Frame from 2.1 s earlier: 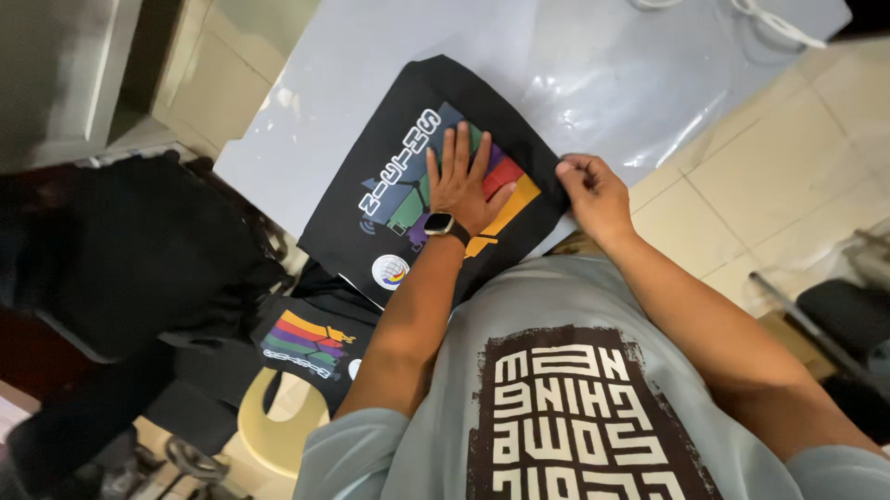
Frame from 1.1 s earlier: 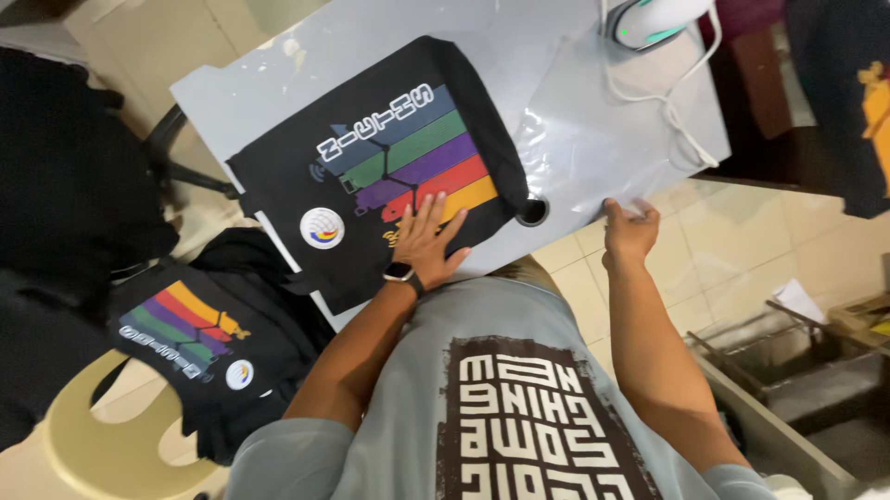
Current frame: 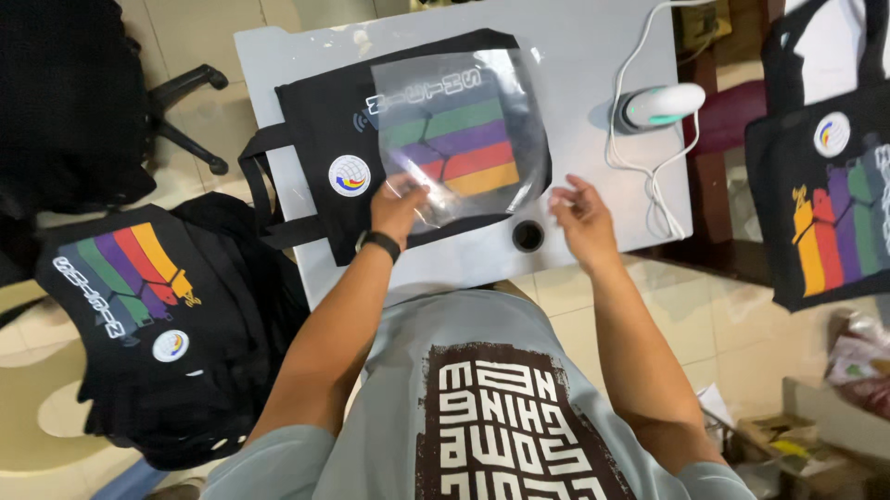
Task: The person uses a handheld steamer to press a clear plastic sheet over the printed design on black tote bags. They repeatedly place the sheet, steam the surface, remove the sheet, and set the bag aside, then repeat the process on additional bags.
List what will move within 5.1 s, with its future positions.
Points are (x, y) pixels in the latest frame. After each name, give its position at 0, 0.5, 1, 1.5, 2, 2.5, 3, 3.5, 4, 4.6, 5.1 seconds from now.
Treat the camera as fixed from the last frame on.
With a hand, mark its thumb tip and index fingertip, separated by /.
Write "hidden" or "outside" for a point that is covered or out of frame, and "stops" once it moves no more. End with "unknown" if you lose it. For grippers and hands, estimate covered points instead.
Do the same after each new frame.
clear plastic sheet: (456, 136) (447, 134) (436, 135) (424, 121) (427, 123) (422, 127) (426, 124) (426, 122) (426, 122) (432, 130) (434, 131)
white and teal handheld steamer: (659, 107) (650, 112) (670, 123) (466, 167) (487, 117) (483, 79) (477, 89) (471, 118) (471, 164) (509, 165) (501, 153)
left hand: (431, 191)/(418, 180) (419, 178)/(372, 168) (452, 233)/(448, 202) (455, 235)/(448, 201) (457, 232)/(450, 197) (458, 233)/(451, 198) (458, 236)/(451, 198) (459, 234)/(451, 198) (460, 237)/(453, 200) stops
right hand: (556, 199)/(572, 176) (671, 126)/(660, 86) (672, 120)/(682, 92) (461, 175)/(475, 147) (480, 120)/(497, 93) (479, 83)/(496, 62) (471, 93)/(486, 67) (467, 124)/(484, 100) (466, 170)/(481, 146) (502, 165)/(523, 143) (497, 154)/(516, 131)

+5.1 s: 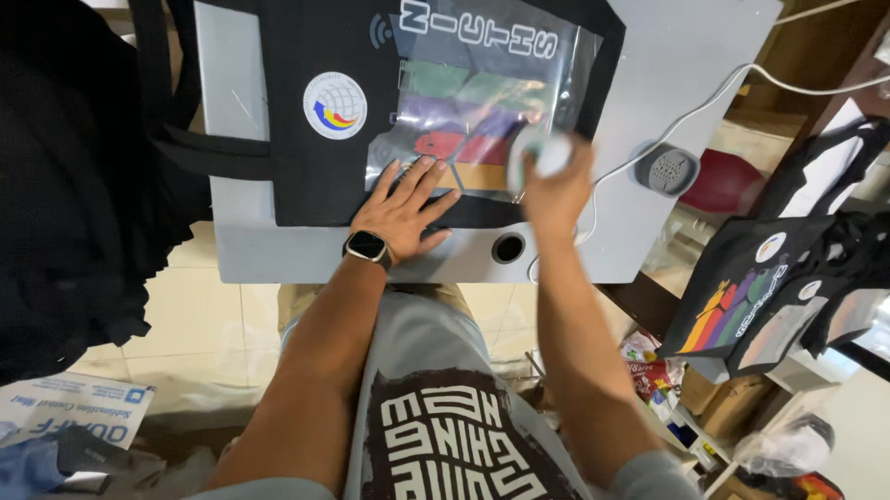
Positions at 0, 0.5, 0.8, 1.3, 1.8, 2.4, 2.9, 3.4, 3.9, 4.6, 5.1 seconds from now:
clear plastic sheet: (483, 97) (483, 93) (476, 92) (466, 93) (466, 90) (463, 92) (431, 71) (415, 71) (409, 70) (412, 69) (411, 76)
white and teal handheld steamer: (540, 157) (515, 121) (540, 73) (530, 27) (521, 21) (496, 6) (467, 148) (466, 14) outside outside outside
left hand: (450, 233)/(460, 189) (449, 232)/(458, 187) (450, 230)/(456, 186) (448, 228)/(455, 187) (451, 226)/(458, 183) (452, 227)/(458, 184) (431, 217)/(418, 175) (418, 225)/(415, 176) stops
right hand: (530, 151)/(567, 138) (503, 118)/(538, 100) (528, 66)/(567, 49) (517, 30)/(555, 5) (509, 25)/outside (483, 4)/outside (454, 149)/(484, 119) (455, 16)/outside outside (445, 4)/outside outside

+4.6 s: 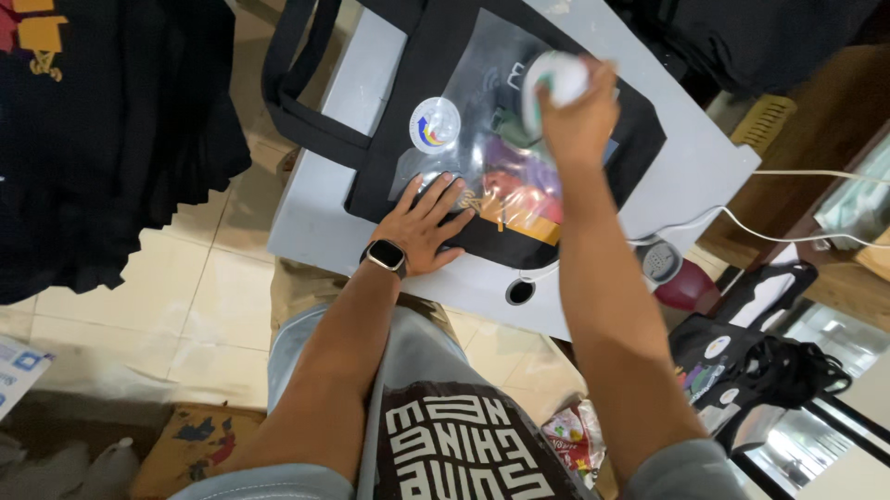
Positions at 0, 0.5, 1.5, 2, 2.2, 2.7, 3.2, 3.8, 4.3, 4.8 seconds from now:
clear plastic sheet: (501, 125) (500, 130) (512, 108) (508, 107) (497, 108) (499, 97) (503, 98) (499, 90) stops
white and teal handheld steamer: (553, 86) (580, 76) (493, 145) (486, 144) (508, 72) (514, 118) (505, 150) (519, 124) (483, 114) (496, 148)
left hand: (466, 251)/(475, 208) (466, 252)/(478, 207) (457, 245)/(467, 195) (455, 244)/(464, 194) (454, 244)/(463, 194) (454, 240)/(460, 190) (451, 236)/(460, 186) stops
right hand: (544, 86)/(582, 64) (566, 74)/(605, 59) (484, 144)/(515, 123) (481, 142)/(513, 118) (499, 78)/(534, 54) (504, 123)/(540, 104) (492, 142)/(526, 124) (512, 124)/(546, 108) (471, 117)/(504, 95) (488, 140)/(523, 123)

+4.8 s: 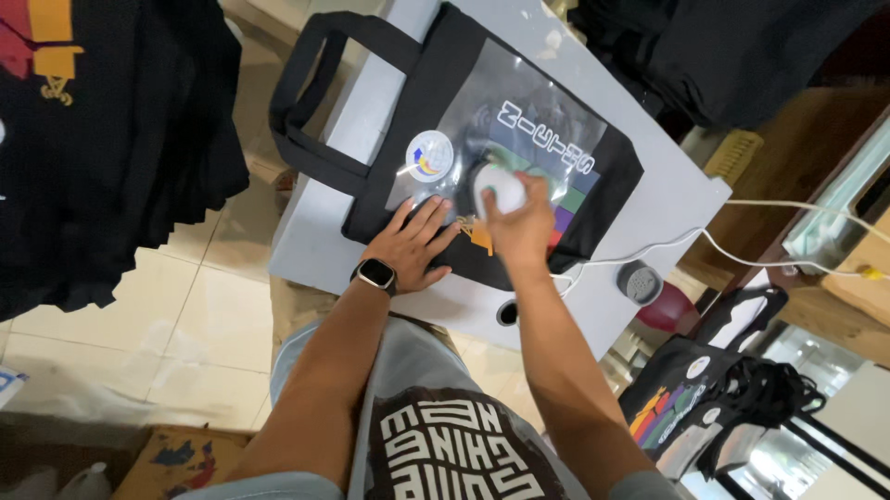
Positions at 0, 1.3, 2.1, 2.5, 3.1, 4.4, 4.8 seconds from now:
clear plastic sheet: (501, 139) (513, 149) (511, 179) (506, 232) (514, 229) (520, 230) (522, 230)
white and teal handheld steamer: (496, 192) (579, 147) (583, 354) (587, 371) (467, 257) (513, 207) (477, 236)
left hand: (450, 269)/(460, 222) (453, 268)/(465, 222) (454, 248)/(456, 236) (438, 288)/(447, 285) (421, 277)/(431, 260) (432, 277)/(439, 266) (430, 276)/(439, 264)
right hand: (489, 185)/(521, 170) (567, 143)/(602, 136) (584, 350)/(611, 353) (585, 367)/(613, 373) (457, 259)/(482, 244) (504, 204)/(533, 198) (469, 234)/(499, 228)

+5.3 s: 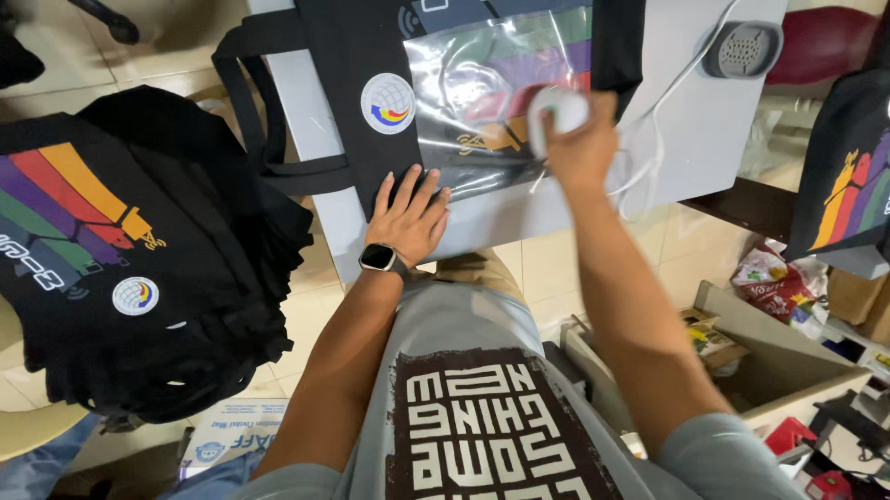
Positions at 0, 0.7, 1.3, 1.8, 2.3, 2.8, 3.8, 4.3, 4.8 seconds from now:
clear plastic sheet: (501, 100) (497, 98) (495, 100) (497, 97) (500, 98) (497, 98) (376, 130) (373, 117) (362, 117)
white and teal handheld steamer: (558, 117) (578, 102) (534, 106) (549, 35) (567, 52) (559, 208) (552, 219) (382, 132) (365, 131)
left hand: (447, 209)/(447, 193) (446, 210)/(448, 194) (445, 209)/(446, 189) (443, 207)/(445, 187) (446, 205)/(444, 189) (441, 191)/(437, 189) (362, 211)/(332, 187) (405, 238)/(383, 192) (410, 240)/(379, 185)
right hand: (542, 112)/(575, 102) (558, 105)/(594, 92) (519, 111)/(552, 87) (531, 47)/(569, 22) (555, 49)/(591, 33) (540, 213)/(565, 181) (528, 222)/(553, 191) (381, 138)/(398, 107) (371, 134)/(388, 102)

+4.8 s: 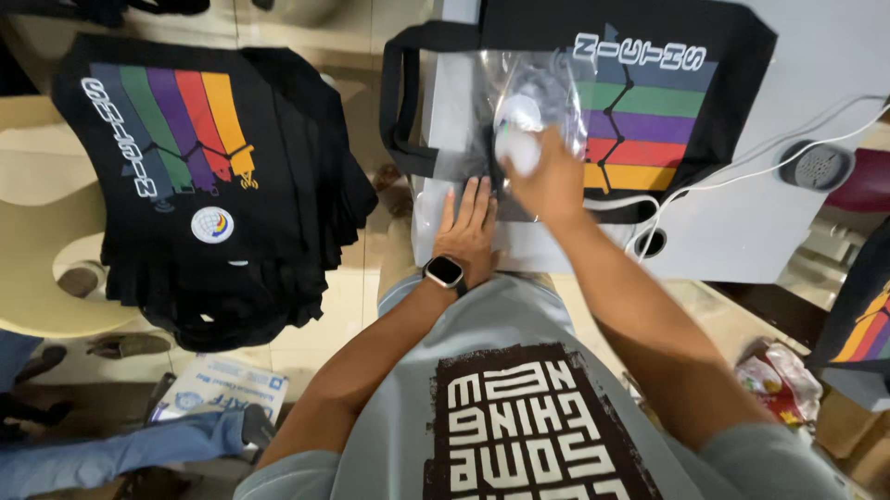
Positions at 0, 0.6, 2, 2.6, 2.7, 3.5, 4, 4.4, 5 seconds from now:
clear plastic sheet: (501, 136) (502, 133) (498, 134) (497, 132) (497, 136) (438, 226) (382, 221) (335, 229) (338, 228)
white and teal handheld steamer: (516, 149) (517, 107) (613, 229) (878, 201) (852, 184) (835, 174) stops
left hand: (504, 252)/(493, 197) (503, 250)/(494, 197) (480, 247)/(486, 207) (478, 237)/(486, 212) (480, 237)/(487, 219) (423, 310)/(418, 297) (360, 312)/(356, 297) (308, 329)/(304, 314) (326, 339)/(324, 327)
right hand: (508, 152)/(533, 130) (507, 118)/(535, 96) (603, 240)/(623, 202) (857, 218)/(882, 189) (839, 203)/(856, 174) (605, 208)/(644, 157) (587, 205)/(619, 155) (538, 169)/(574, 120) (533, 173)/(575, 122)

